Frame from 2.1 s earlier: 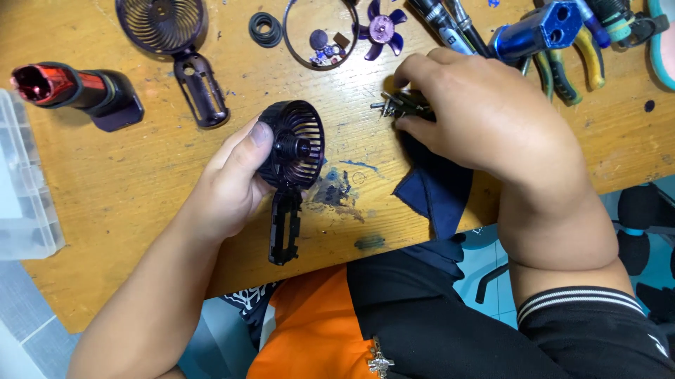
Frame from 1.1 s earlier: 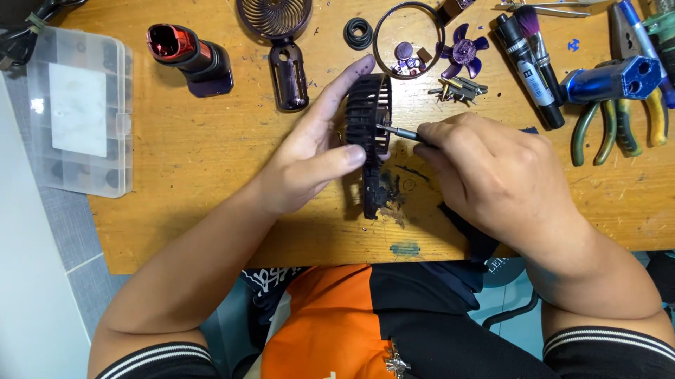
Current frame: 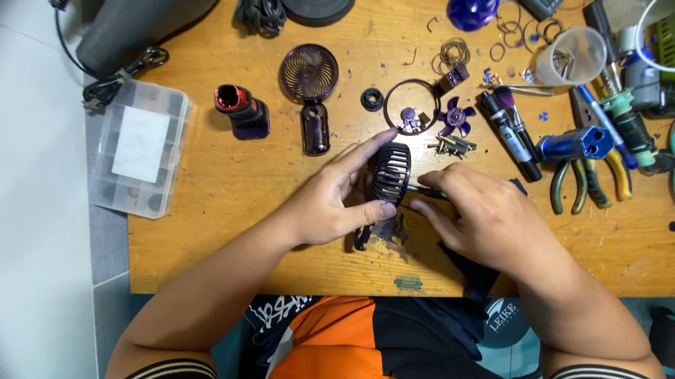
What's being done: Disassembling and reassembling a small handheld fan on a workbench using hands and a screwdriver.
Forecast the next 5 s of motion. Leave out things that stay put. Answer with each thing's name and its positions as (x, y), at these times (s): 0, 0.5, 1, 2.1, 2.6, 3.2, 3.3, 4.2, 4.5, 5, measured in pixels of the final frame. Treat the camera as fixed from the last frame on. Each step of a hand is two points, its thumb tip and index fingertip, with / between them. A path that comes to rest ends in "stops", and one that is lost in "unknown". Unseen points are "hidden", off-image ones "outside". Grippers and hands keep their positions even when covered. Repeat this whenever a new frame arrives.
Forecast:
left hand: (392, 207)/(393, 131) (393, 222)/(399, 140) (389, 197)/(390, 136) (392, 207)/(391, 128) (390, 203)/(391, 131) (393, 207)/(390, 136) (393, 205)/(391, 138) (390, 204)/(390, 142) stops
right hand: (414, 203)/(426, 185) (427, 210)/(428, 203) (417, 205)/(422, 178) (429, 193)/(431, 187) (431, 196)/(436, 186) (433, 193)/(434, 184) (432, 194)/(434, 183) (433, 194)/(434, 176) (438, 190)/(436, 178) (439, 196)/(433, 170)

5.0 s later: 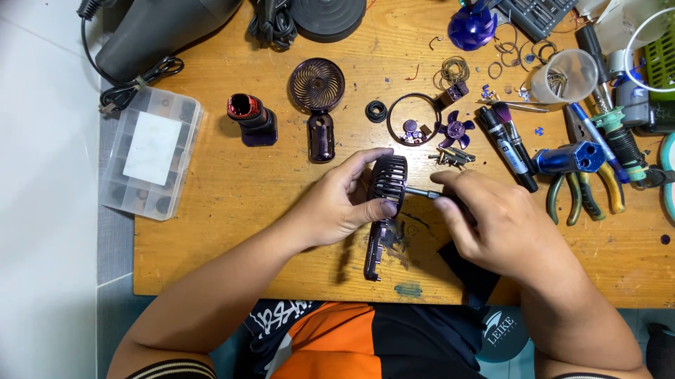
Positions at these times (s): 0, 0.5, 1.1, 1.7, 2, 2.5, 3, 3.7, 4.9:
dark purple fan housing half with motor hub: (385, 198) (383, 197) (384, 197) (384, 197) (386, 195) (387, 195) (387, 195) (387, 193) (364, 188)
black-handled screwdriver: (438, 196) (436, 193) (435, 193) (435, 192) (435, 191) (438, 195) (437, 194) (437, 193) (409, 204)
left hand: (392, 207)/(391, 151) (392, 206)/(392, 150) (391, 209)/(393, 152) (390, 208)/(393, 147) (390, 201)/(394, 144) (395, 210)/(393, 142) (395, 212)/(393, 140) (393, 212)/(392, 140) (373, 199)/(365, 142)
right hand: (440, 204)/(434, 179) (437, 197)/(438, 188) (434, 200)/(437, 190) (434, 197)/(437, 184) (440, 196)/(439, 184) (440, 203)/(439, 190) (440, 201)/(442, 192) (436, 202)/(442, 187) (411, 213)/(412, 201)

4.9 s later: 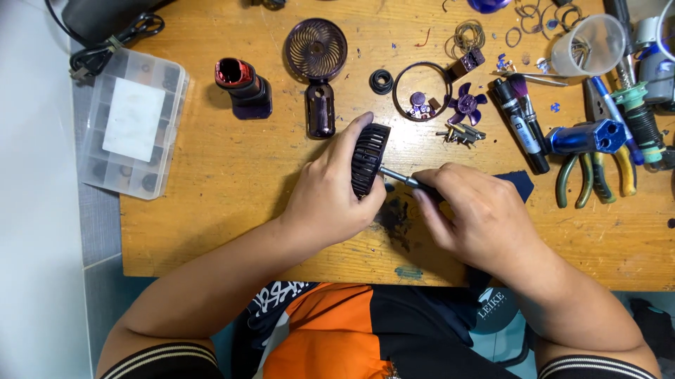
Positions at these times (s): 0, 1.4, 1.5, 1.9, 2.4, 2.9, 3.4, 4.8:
dark purple fan housing half with motor hub: (367, 165) (367, 168) (368, 168) (368, 169) (370, 168) (378, 171) stops
black-handled screwdriver: (415, 183) (412, 181) (413, 180) (416, 180) (420, 176) (432, 170) (439, 171) (438, 164)
left hand: (376, 178)/(368, 115) (374, 179)/(368, 118) (376, 182)/(370, 122) (376, 181)/(371, 121) (390, 186)/(377, 112) (392, 190)/(383, 104) (399, 193)/(392, 112) (399, 187)/(389, 113)
right hand: (417, 192)/(418, 180) (418, 187)/(421, 178) (419, 190)/(420, 167) (425, 187)/(426, 178) (420, 181)/(431, 171) (438, 176)/(441, 164) (446, 173)/(448, 163) (437, 176)/(446, 153)

